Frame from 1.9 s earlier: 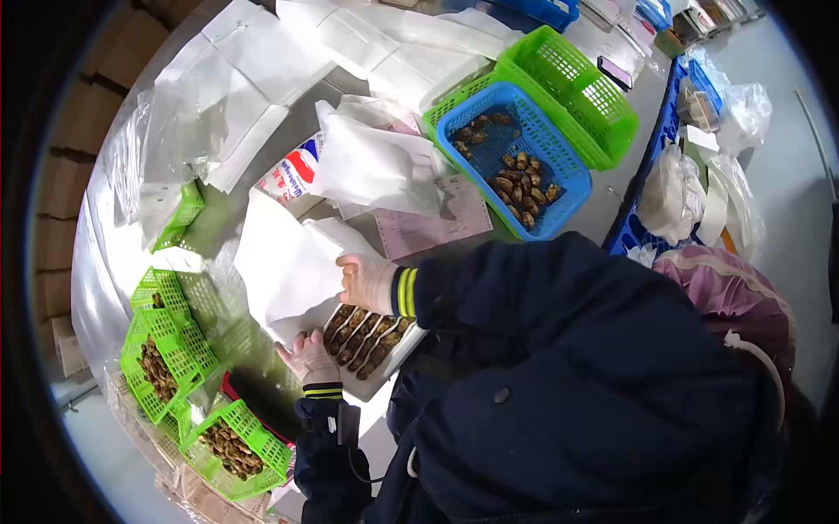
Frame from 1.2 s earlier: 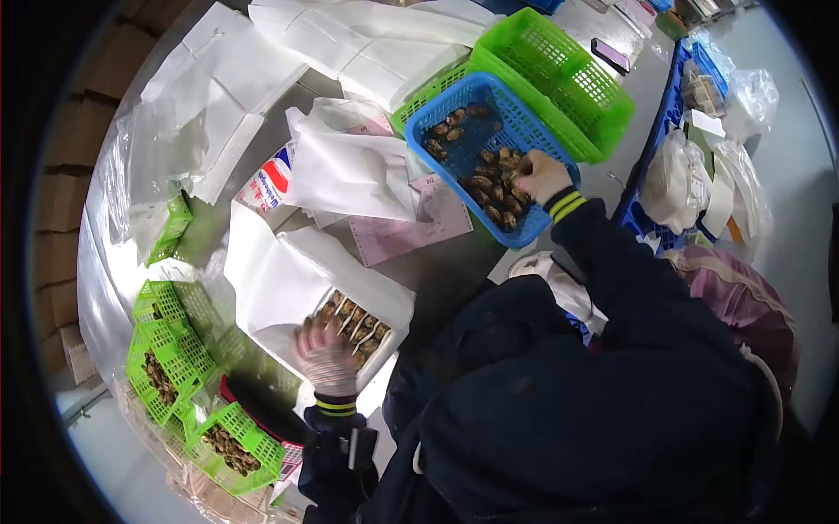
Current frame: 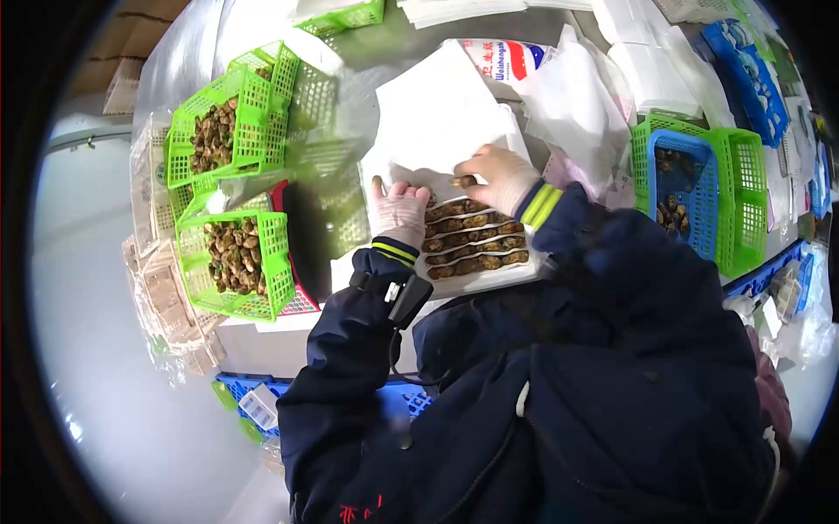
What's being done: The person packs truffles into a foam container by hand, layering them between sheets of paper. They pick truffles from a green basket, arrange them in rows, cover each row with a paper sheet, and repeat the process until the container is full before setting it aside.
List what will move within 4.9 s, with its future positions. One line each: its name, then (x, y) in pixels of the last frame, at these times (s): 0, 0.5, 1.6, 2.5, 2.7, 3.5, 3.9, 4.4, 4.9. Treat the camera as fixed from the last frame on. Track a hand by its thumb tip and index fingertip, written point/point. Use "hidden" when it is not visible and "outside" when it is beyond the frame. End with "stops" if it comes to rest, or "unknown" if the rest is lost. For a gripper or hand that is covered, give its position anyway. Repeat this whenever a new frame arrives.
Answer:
handful of brown truffles: (464, 181) (446, 189) (447, 196) hidden hidden hidden hidden hidden hidden
brown truffle: hidden hidden (660, 206) (473, 177) (474, 183) (476, 187) (479, 187) hidden hidden
handful of brown truffles: hidden hidden hidden hidden hidden (665, 214) (533, 163) (493, 177) (490, 184)
left hand: (416, 202)/(425, 193) (421, 210)/(432, 191) (545, 285)/(554, 267) (474, 192)/(468, 175) (468, 194)/(467, 173) (465, 192)/(473, 179) stops
right hand: (475, 188)/(466, 173) (461, 197)/(457, 187) (658, 208)/(669, 204) (672, 194)/(671, 189) (681, 202)/(682, 195) (666, 213)/(668, 207) (538, 170)/(532, 146) (506, 185)/(491, 169) (497, 179)/(497, 176)

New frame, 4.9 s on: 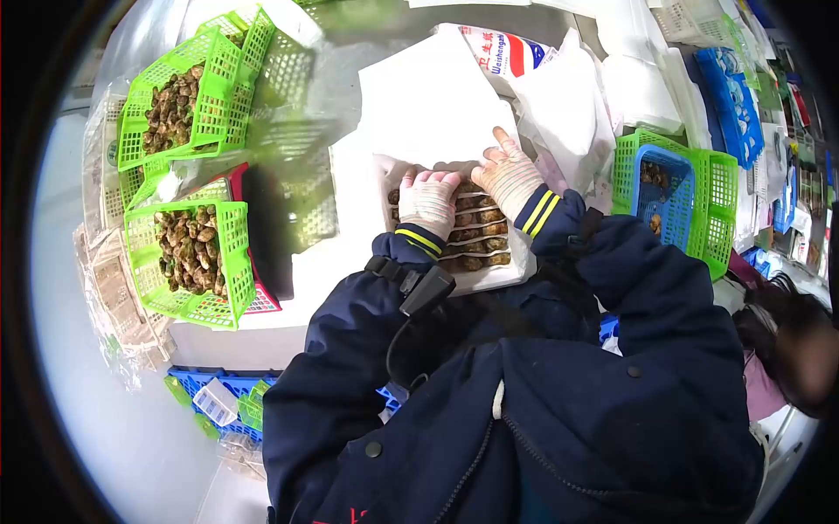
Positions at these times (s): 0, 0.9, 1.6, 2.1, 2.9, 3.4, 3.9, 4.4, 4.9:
brown truffle: hidden hidden hidden hidden hidden hidden (632, 167) (560, 223) (416, 160)
handful of brown truffles: hidden hidden hidden hidden hidden hidden hidden (655, 166) (599, 68)
left hand: (453, 191)/(457, 179) (407, 169)/(407, 170) (413, 177)/(410, 177) (402, 191)/(407, 188) (396, 210)/(399, 177) (422, 205)/(430, 185) (538, 162)/(540, 155) (574, 216)/(570, 205) (420, 163)/(418, 152)
right hand: (487, 178)/(485, 174) (484, 157)/(488, 157) (481, 168)/(486, 165) (477, 188)/(475, 167) (548, 204)/(546, 191) (634, 174)/(637, 177) (634, 160)/(634, 163) (647, 161)/(653, 164) (605, 69)/(609, 66)

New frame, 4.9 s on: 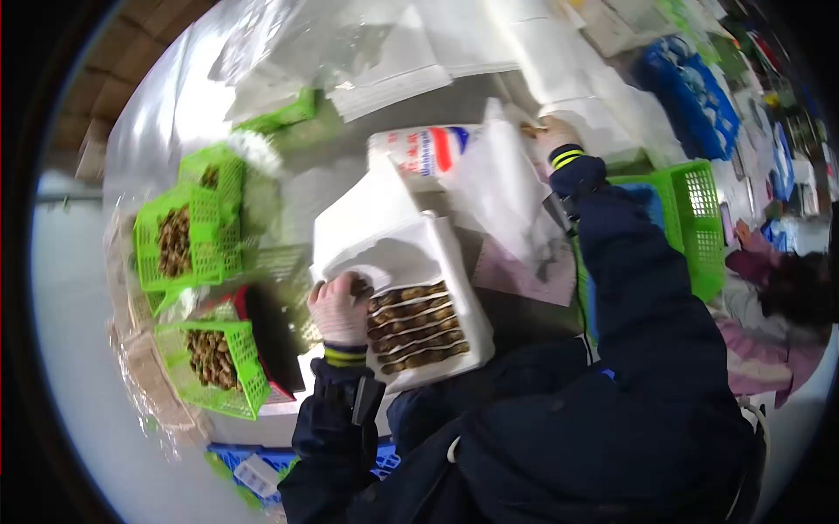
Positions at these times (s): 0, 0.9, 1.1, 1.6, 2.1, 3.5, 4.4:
handful of brown truffles: (530, 128) (587, 148) (512, 196) (393, 278) (379, 284) hidden hidden
brown truffle: hidden hidden hidden hidden hidden (626, 260) (417, 275)
left hand: (362, 287)/(360, 278) (356, 296)/(361, 286) (351, 306)/(354, 287) (359, 303)/(365, 284) (360, 296)/(367, 282) (397, 293)/(390, 279) (398, 287)/(400, 276)
right hand: (534, 128)/(540, 121) (571, 118)/(574, 112) (499, 190)/(506, 166) (390, 271)/(398, 264) (396, 284)/(395, 280) (611, 283)/(611, 273) (429, 275)/(418, 258)

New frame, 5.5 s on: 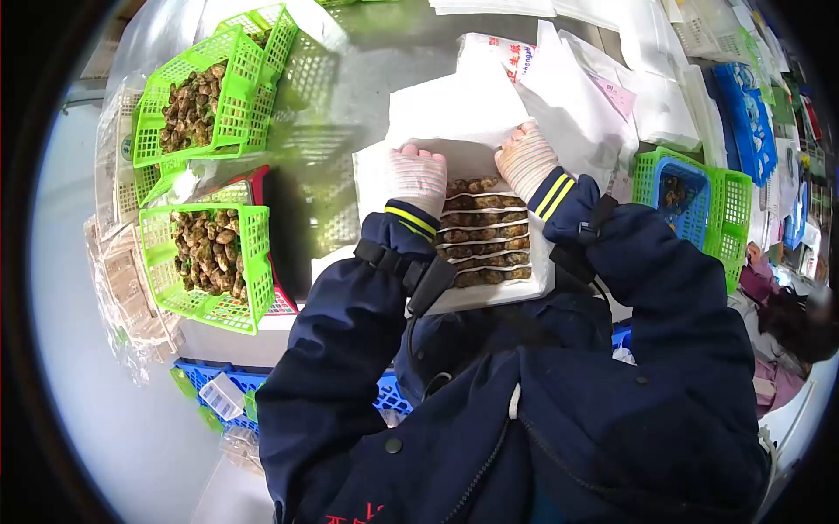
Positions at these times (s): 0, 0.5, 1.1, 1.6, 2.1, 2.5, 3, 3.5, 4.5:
white paper liner sheet: (456, 118) (455, 123) (455, 126) (454, 129) (461, 131) (456, 132) (453, 135) (461, 129) (461, 129)
handful of brown truffles: hidden hidden hidden hidden hidden hidden hidden (655, 224) (673, 203)
left hand: (431, 170)/(431, 168) (426, 166)/(422, 162) (434, 169)/(429, 163) (440, 176)/(437, 169) (438, 173)/(437, 164) (429, 183)/(428, 183) (423, 185)/(423, 184) (521, 252)/(533, 235) (417, 172)/(418, 158)
right hand: (508, 161)/(511, 158) (504, 162)/(506, 161) (507, 169)/(507, 161) (502, 168)/(503, 163) (502, 182)/(498, 170) (499, 185)/(504, 176) (492, 193)/(492, 183) (669, 227)/(678, 222) (663, 207)/(670, 195)

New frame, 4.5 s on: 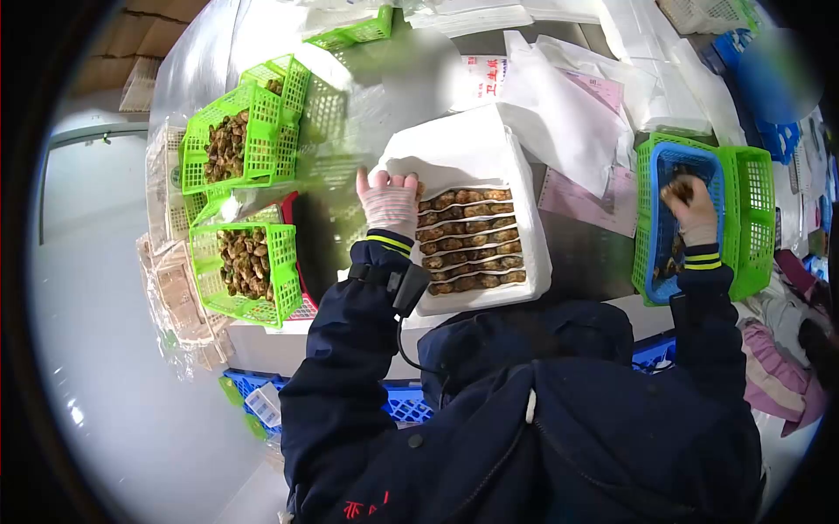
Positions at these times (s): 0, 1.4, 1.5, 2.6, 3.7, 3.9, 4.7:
handful of brown truffles: (679, 191) (424, 186) stops
brown truffle: hidden hidden (653, 258) (432, 194) (447, 170) (442, 182) (442, 182)
handful of brown truffles: hidden hidden hidden (679, 238) (481, 176) (472, 180) (469, 179)
left hand: (409, 189)/(407, 177) (461, 235)/(469, 215) (496, 254)/(508, 237) (440, 201)/(441, 193) (453, 191)/(459, 172) (418, 210)/(424, 185) (441, 198)/(444, 177)
right hand: (661, 195)/(668, 181) (666, 268)/(667, 259) (657, 268)/(660, 257) (673, 239)/(681, 235) (494, 173)/(494, 169) (489, 180)/(487, 171) (474, 175)/(475, 167)

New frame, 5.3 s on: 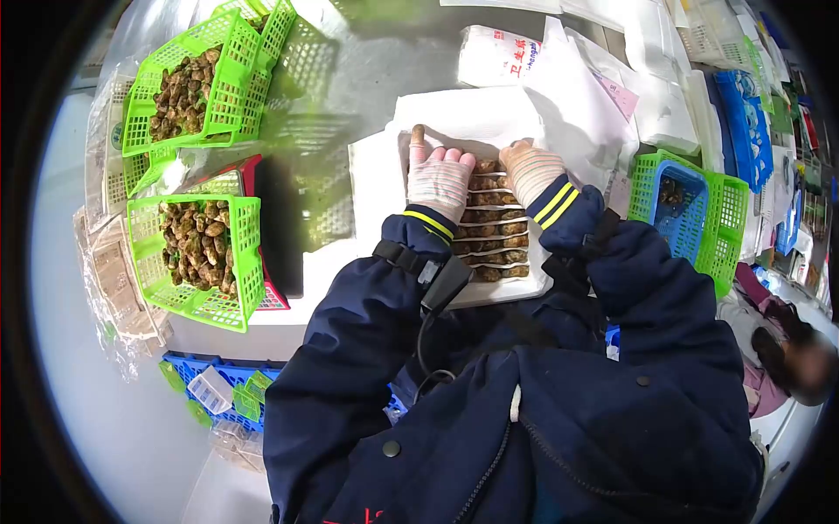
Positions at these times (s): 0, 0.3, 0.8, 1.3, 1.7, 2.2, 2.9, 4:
left hand: (458, 181)/(467, 161) (460, 177)/(470, 161) (433, 157)/(431, 126) (409, 137)/(382, 114) (411, 149)/(384, 119) (414, 157)/(390, 131) (422, 163)/(397, 147) (445, 170)/(453, 140)
right hand: (511, 172)/(513, 160) (511, 171)/(511, 160) (522, 138)/(538, 113) (529, 154)/(526, 132) (513, 160)/(529, 139) (518, 161)/(536, 154) (500, 183)/(498, 161) (493, 176)/(491, 152)

